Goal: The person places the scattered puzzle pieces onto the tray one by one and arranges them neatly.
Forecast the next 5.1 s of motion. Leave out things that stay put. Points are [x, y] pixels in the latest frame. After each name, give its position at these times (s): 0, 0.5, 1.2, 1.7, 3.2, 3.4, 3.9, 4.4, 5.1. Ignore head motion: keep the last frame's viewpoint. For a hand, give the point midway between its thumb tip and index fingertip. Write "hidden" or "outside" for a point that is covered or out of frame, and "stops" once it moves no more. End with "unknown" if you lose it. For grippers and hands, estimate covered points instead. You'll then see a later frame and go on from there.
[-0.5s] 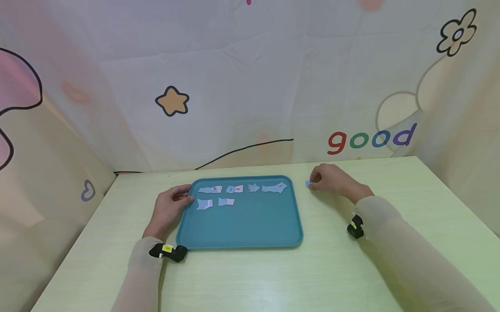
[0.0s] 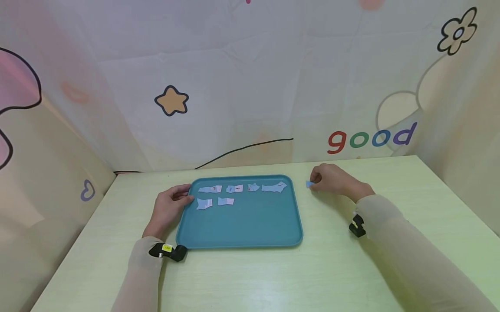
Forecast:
small square blue paper piece: [310, 185] [310, 186] [297, 180] [279, 182] [247, 198] stops
right hand: [309, 184] [309, 185] [298, 180] [281, 182] [251, 196] [251, 196] [250, 197] [256, 194] [286, 186]

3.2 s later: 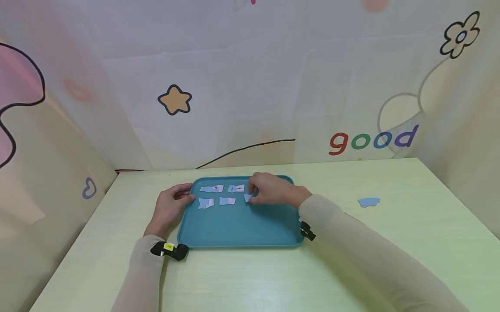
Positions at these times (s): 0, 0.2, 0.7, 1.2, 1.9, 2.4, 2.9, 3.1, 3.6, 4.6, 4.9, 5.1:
right hand: [253, 196] [253, 196] [252, 197] [258, 194] [288, 186] [309, 184] [329, 182] [335, 182] [349, 184] [365, 198] stops

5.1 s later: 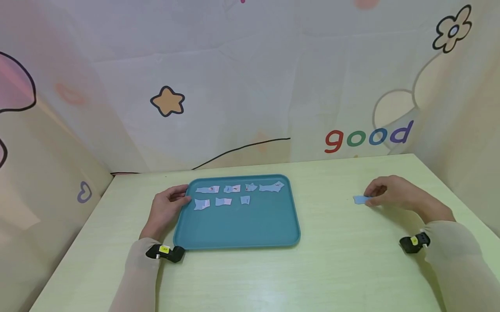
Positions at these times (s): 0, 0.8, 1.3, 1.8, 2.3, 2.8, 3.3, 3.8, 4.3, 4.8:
oblong blue paper piece: [362, 199] [360, 193] [354, 188] [341, 187] [323, 184] [302, 184] [283, 187] [271, 192] [265, 197] [263, 198]
right hand: [360, 197] [357, 192] [352, 187] [340, 187] [324, 184] [304, 184] [287, 187] [274, 191] [269, 194] [268, 195]

